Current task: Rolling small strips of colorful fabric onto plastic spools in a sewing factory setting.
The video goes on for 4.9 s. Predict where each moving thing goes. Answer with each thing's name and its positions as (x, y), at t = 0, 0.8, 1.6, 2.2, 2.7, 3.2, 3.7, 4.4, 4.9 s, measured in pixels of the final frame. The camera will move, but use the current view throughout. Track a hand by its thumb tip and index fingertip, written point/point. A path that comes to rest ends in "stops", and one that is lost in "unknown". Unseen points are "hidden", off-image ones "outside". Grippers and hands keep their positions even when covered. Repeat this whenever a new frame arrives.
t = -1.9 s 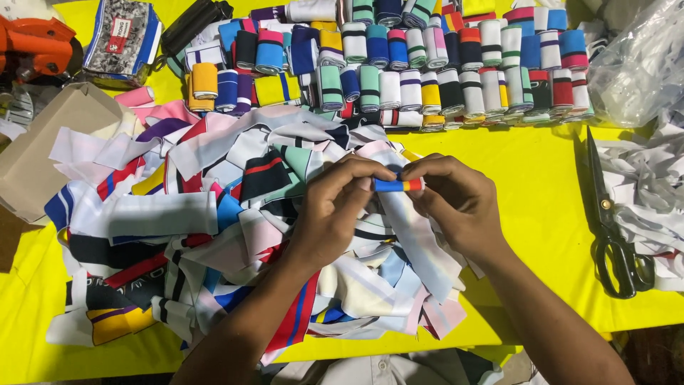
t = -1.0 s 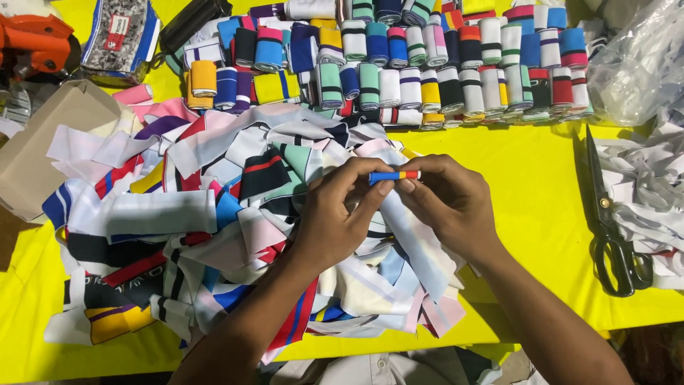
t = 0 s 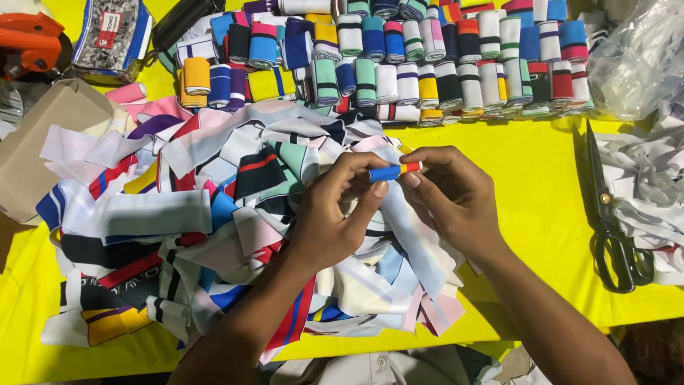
blue, yellow and red striped fabric strip: (394, 171) (384, 186) (393, 176) (389, 171) (384, 169) (391, 171) (390, 175) stops
left hand: (380, 184)/(385, 167) (397, 241)/(385, 134) (372, 177)/(389, 164) (381, 183)/(381, 168) (378, 175)/(382, 162) (376, 178)/(383, 165) (362, 177)/(383, 157) (377, 178)/(381, 172) (370, 183)/(379, 171)
right hand: (410, 177)/(401, 160) (396, 192)/(395, 178) (407, 178)/(401, 162) (405, 173)/(399, 146) (403, 178)/(401, 139) (402, 183)/(399, 161) (407, 180)/(403, 165) (394, 184)/(389, 165) (402, 184)/(397, 166)

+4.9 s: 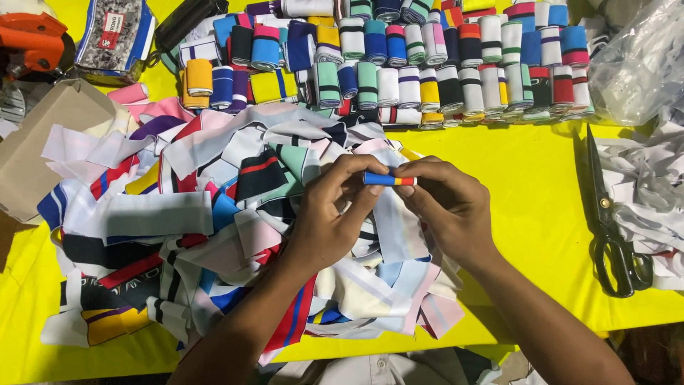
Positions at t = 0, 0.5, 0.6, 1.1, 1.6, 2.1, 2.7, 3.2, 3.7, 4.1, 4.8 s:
left hand: (372, 185)/(381, 173) (381, 185)/(381, 172) (382, 182)/(385, 171) (382, 185)/(387, 176) (379, 186)/(385, 170) (402, 210)/(385, 137) (384, 191)/(385, 163) (374, 185)/(381, 168) (381, 188)/(388, 176) (381, 180)/(382, 166) (402, 207)/(387, 156)
right hand: (404, 186)/(399, 168) (403, 188)/(401, 166) (404, 185)/(404, 149) (403, 182)/(395, 167) (410, 184)/(404, 164) (396, 192)/(394, 171) (409, 188)/(410, 162) (407, 188)/(405, 164) (414, 183)/(412, 168) (405, 187)/(404, 160) (399, 192)/(391, 171)

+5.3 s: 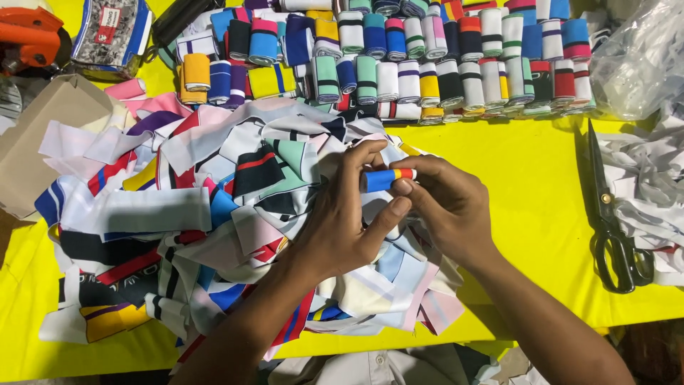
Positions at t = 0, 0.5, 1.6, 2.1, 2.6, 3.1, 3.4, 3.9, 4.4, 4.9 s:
left hand: (404, 206)/(384, 141) (382, 181)/(386, 166) (379, 201)/(377, 168) (376, 178)/(383, 163) (378, 183)/(381, 172) (382, 184)/(386, 169) (385, 182)/(391, 169) (376, 181)/(385, 168) (373, 177)/(384, 163) (382, 183)/(386, 169)

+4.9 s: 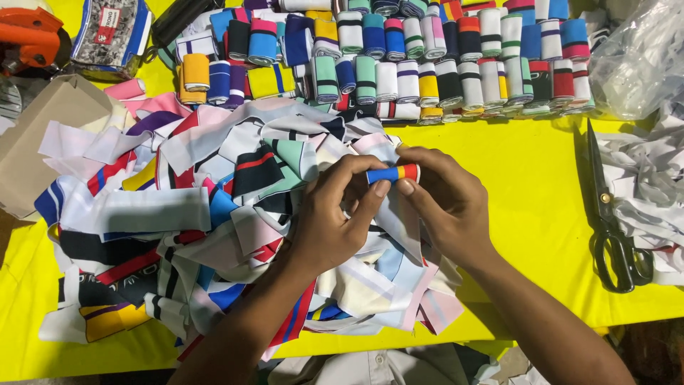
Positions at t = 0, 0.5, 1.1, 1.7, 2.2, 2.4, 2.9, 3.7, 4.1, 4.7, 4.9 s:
left hand: (382, 182)/(386, 169) (386, 187)/(388, 169) (378, 181)/(384, 166) (349, 174)/(382, 171) (378, 180)/(383, 166) (378, 184)/(385, 170) (377, 182)/(382, 157) (400, 196)/(386, 142) (380, 177)/(380, 160) stops
right hand: (406, 184)/(402, 153) (407, 182)/(400, 160) (405, 186)/(400, 160) (421, 187)/(411, 167) (409, 178)/(405, 147) (412, 181)/(406, 156) (414, 175)/(407, 156) (401, 184)/(398, 152) (409, 184)/(405, 158) (407, 185)/(401, 171) (409, 180)/(405, 148)

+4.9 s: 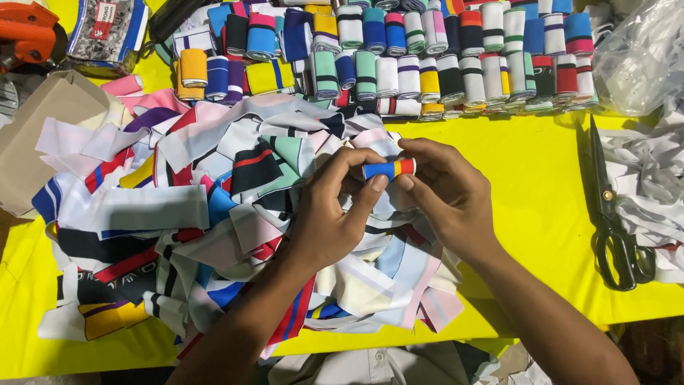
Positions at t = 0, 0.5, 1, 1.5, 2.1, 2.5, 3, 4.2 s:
blue, yellow and red striped fabric strip: (389, 169) (389, 169) (391, 170) (386, 174) (393, 168) (398, 164) (402, 169) (595, 75)
left hand: (378, 178)/(379, 158) (377, 172)/(382, 155) (374, 180)/(377, 149) (389, 186)/(381, 154) (390, 185)/(376, 155) (390, 182)/(380, 161) (399, 186)/(386, 171) (536, 120)/(593, 84)
right hand: (408, 178)/(405, 145) (402, 185)/(395, 158) (407, 179)/(400, 162) (401, 182)/(394, 149) (406, 177)/(400, 145) (410, 172)/(409, 140) (411, 172)/(408, 143) (599, 65)/(601, 65)

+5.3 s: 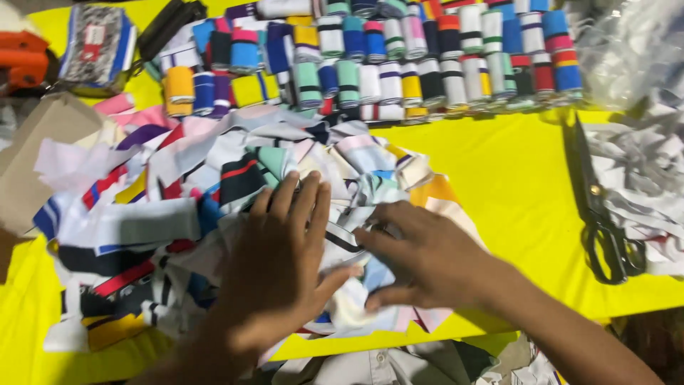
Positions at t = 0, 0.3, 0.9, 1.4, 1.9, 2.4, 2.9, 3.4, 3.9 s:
bunch of loose fabric strips: (294, 230) (292, 232) (308, 230) (301, 230) (286, 239) (248, 232) (215, 243) stops
mint green fabric strip with navy end: hidden hidden (356, 266) (347, 244) (323, 213) (450, 208) (441, 75) (457, 128) (456, 159)
left hand: (359, 270)/(328, 184) (355, 327)/(336, 202) (308, 221)/(321, 173) (274, 221)/(315, 174) (276, 214)/(322, 154) (368, 254)/(381, 215) (446, 151)/(450, 150) (487, 178)/(450, 205) (384, 238)/(392, 201)
right hand: (367, 308)/(359, 236) (358, 252)/(360, 242) (378, 178)/(371, 160) (407, 171)/(403, 164) (331, 243)/(333, 224) (526, 180)/(469, 182) (416, 211)/(421, 217) (399, 218)/(417, 232) (569, 115)/(560, 141)

